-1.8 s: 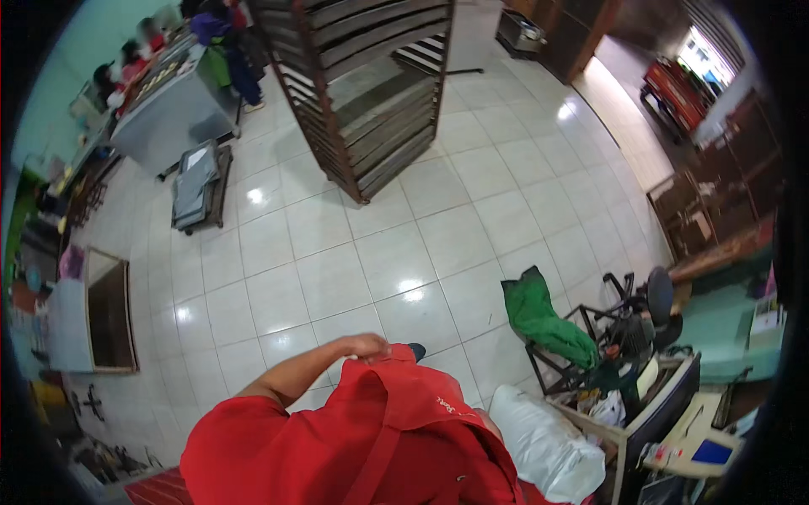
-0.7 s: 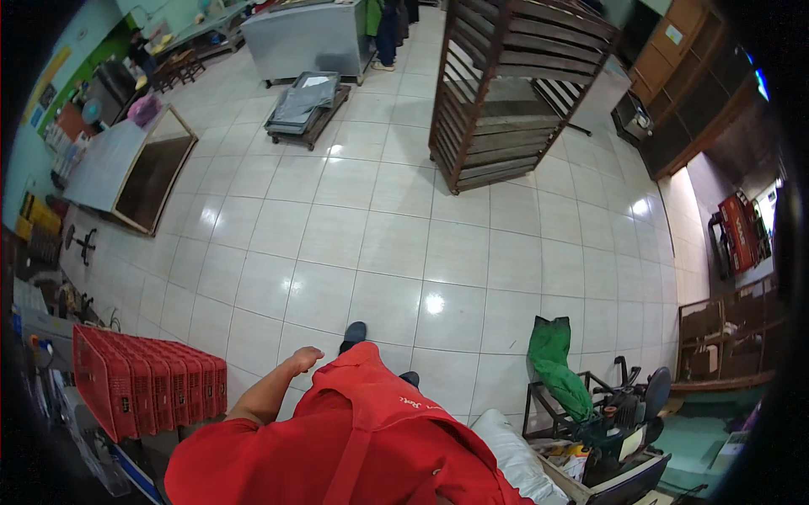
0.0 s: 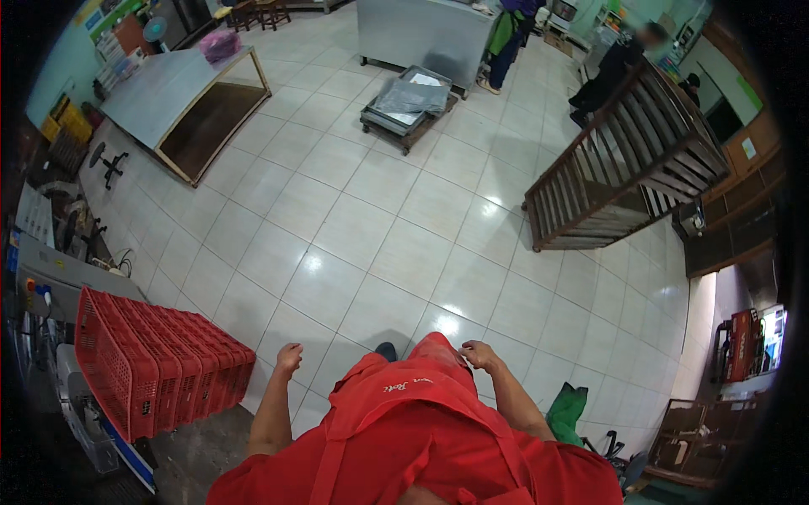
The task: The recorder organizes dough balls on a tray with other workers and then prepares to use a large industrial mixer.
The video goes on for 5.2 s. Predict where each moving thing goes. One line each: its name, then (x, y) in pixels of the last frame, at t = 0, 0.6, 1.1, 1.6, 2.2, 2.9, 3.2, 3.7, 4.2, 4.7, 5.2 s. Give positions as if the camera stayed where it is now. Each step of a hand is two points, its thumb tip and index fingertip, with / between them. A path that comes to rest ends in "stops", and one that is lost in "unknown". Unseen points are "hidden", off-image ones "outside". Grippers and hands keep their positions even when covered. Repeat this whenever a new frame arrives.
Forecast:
left hand: (303, 345)/(303, 346) (316, 288)/(317, 293) (280, 181)/(290, 190) (270, 106)/(268, 106) (300, 57)/(300, 66) (315, 32)/(313, 38) (328, 40)/(326, 45) (348, 29)/(348, 33) stops
right hand: (459, 350)/(464, 347) (435, 245)/(444, 247) (347, 123)/(353, 134) (339, 86)/(356, 94) (352, 47)/(358, 50) outside/(400, 2) outside (450, 2)/(459, 2) outside stops

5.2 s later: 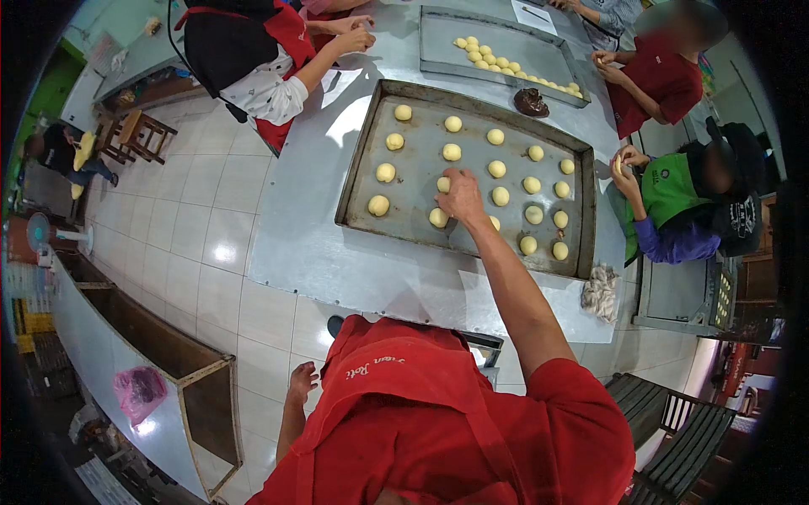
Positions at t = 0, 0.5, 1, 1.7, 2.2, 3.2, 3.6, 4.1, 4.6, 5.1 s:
pale yellow dough ball: (444, 184) (444, 184) (445, 184) (443, 184) (442, 183) (447, 185) (450, 181) (371, 256) (367, 272) (367, 280)
left hand: (310, 364)/(313, 362) (311, 366)/(313, 363) (311, 366)/(314, 364) (312, 365)/(315, 363) (309, 364)/(312, 363) (303, 363)/(306, 361) (305, 344)/(306, 340) (365, 265)/(366, 242) (368, 277)/(369, 263) (361, 280)/(362, 272)
right hand: (438, 196)/(447, 178) (439, 195)/(449, 174) (441, 197)/(449, 175) (440, 194)/(444, 176) (441, 195)/(446, 173) (451, 199)/(463, 173) (443, 188)/(449, 171) (388, 244)/(373, 241) (375, 273)/(376, 263) (374, 275)/(377, 269)

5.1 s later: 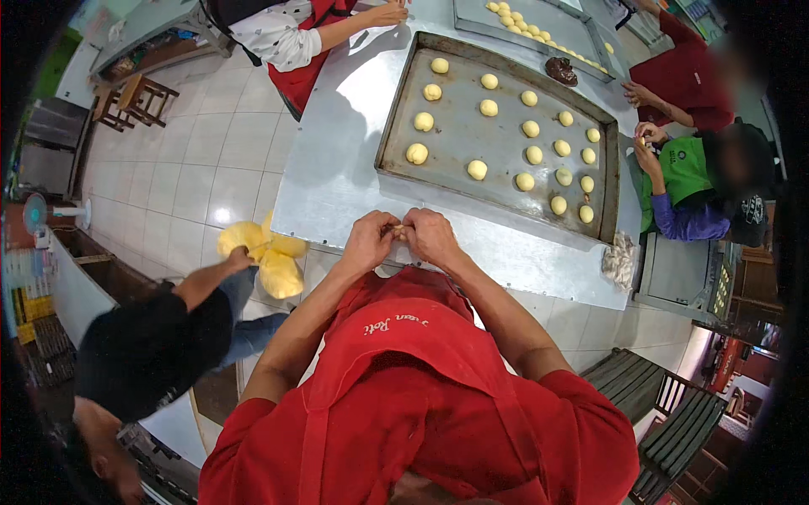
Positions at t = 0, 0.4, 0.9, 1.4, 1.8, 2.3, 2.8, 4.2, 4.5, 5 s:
pale yellow dough ball: (399, 231) (396, 227) (395, 226) (396, 227) (387, 225) (399, 223) (421, 226) (480, 136) stops
left hand: (394, 231)/(395, 222) (390, 224)/(391, 219) (386, 220)/(383, 199) (387, 219)/(377, 198) (383, 209)/(399, 214) (387, 215)/(399, 211) (356, 223)/(359, 217) (318, 257)/(323, 251) (321, 255)/(326, 251) (316, 268)/(319, 264)
right hand: (407, 227)/(410, 220) (404, 227)/(406, 220) (398, 224)/(400, 218) (399, 223)/(403, 219) (402, 222)/(397, 214) (409, 221)/(407, 210) (420, 237)/(426, 218) (471, 147)/(481, 128) (470, 172)/(478, 162) (482, 115)/(486, 99)

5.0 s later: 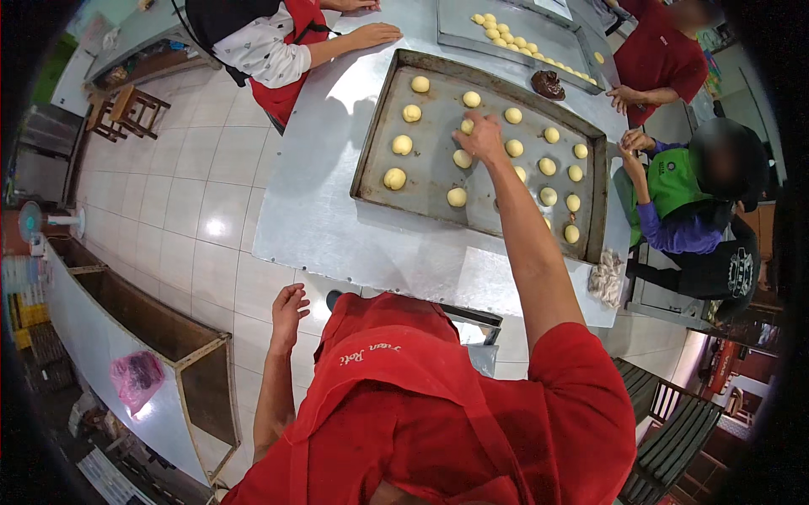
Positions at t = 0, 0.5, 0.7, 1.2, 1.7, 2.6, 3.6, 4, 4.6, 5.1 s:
pale yellow dough ball: (411, 112) (411, 112) (413, 112) (343, 239) (344, 257) (357, 260) (353, 259) (354, 261) (371, 252) (418, 106)
left hand: (299, 292)/(302, 287) (302, 300)/(304, 295) (299, 287)/(301, 281) (340, 236)/(344, 226) (348, 259)/(349, 241) (356, 257)/(358, 251) (352, 252)/(361, 242) (351, 247)/(360, 248) (296, 263)/(302, 257) (274, 291)/(278, 286)
right hand: (464, 134)/(468, 118) (425, 118)/(421, 96) (416, 120)/(407, 107) (365, 247)/(350, 211) (359, 256)/(357, 245) (369, 262)/(366, 254) (369, 257)/(368, 249) (361, 263)/(366, 249) (378, 256)/(380, 237) (417, 110)/(418, 97)

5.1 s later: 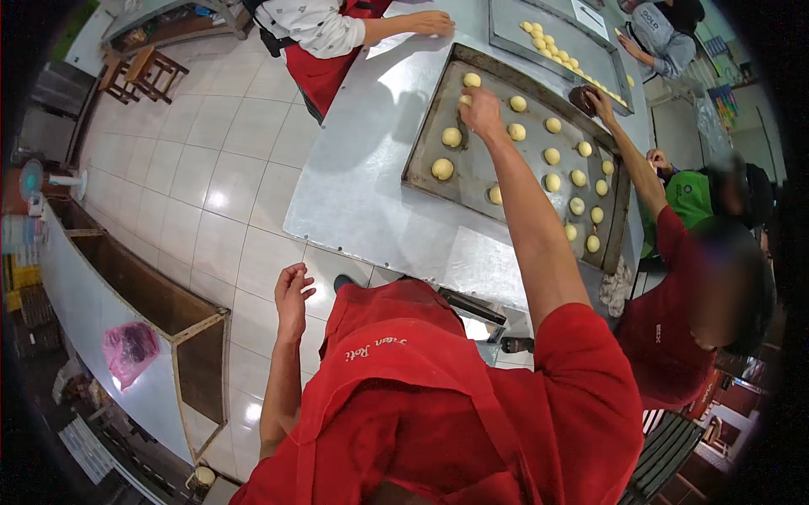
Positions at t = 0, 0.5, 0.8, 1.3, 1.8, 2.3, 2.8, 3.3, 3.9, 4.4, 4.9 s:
pale yellow dough ball: (451, 136) (451, 133) (396, 222) (390, 248) (389, 264) (380, 260) (394, 250) (419, 248) (424, 203) (447, 134) (447, 134)
pale yellow dough ball: (442, 168) (442, 168) (442, 168) (442, 168) (442, 168) (442, 168) (442, 168) (442, 168) (442, 168) (442, 168) (414, 200)
left hand: (299, 273)/(303, 268) (325, 253)/(329, 247) (388, 227)/(387, 211) (383, 234)/(396, 225) (386, 249)/(398, 240) (380, 247)/(392, 240) (389, 240)/(398, 237) (387, 231)/(388, 235) (321, 256)/(327, 252) (313, 268)/(318, 263) (377, 224)/(386, 212)
right hand: (460, 104)/(462, 91) (445, 138)/(449, 126) (403, 231)/(390, 197) (403, 252)/(399, 236) (401, 259)/(399, 248) (395, 258)/(392, 249) (412, 249)/(407, 241) (417, 251)/(425, 232) (425, 211)/(427, 189) (443, 154)/(436, 136) (423, 202)/(418, 190)

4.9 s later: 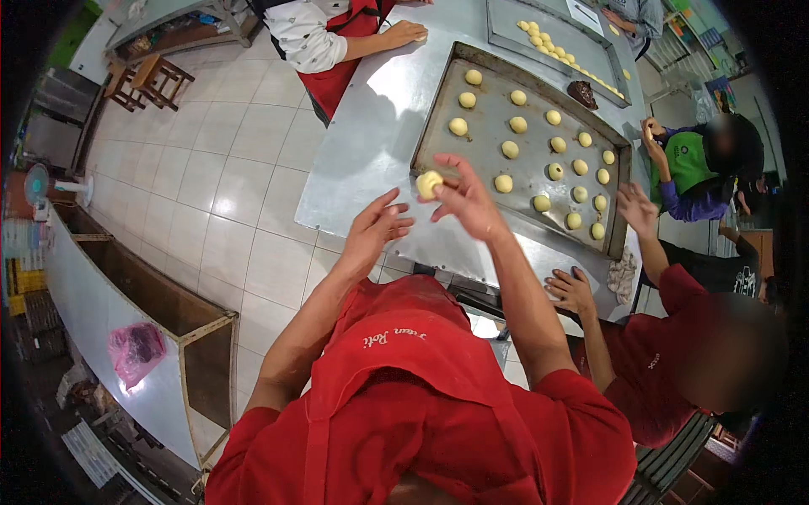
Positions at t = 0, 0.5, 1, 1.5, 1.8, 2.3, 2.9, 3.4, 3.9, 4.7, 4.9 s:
pale yellow dough ball: (429, 184) (410, 236) (407, 232) (414, 234) (416, 235) (421, 230) (450, 230) (433, 246) (446, 158) stops
left hand: (391, 208)/(400, 198) (404, 227)/(412, 220) (400, 233)/(406, 225) (405, 230)/(407, 226) (411, 229)/(416, 226) (414, 221)/(425, 223) (407, 220)/(407, 216) (361, 224)/(363, 219) (398, 207)/(398, 198) (449, 173)/(453, 159) (454, 173)/(454, 153)
right hand: (437, 187)/(431, 176) (421, 235)/(419, 225) (417, 235)/(415, 228) (419, 236)/(421, 232) (423, 235)/(427, 232) (436, 228)/(435, 219) (444, 238)/(451, 223) (434, 246)/(438, 237) (455, 157)/(458, 139) (521, 126)/(531, 112) (548, 144)/(558, 135)

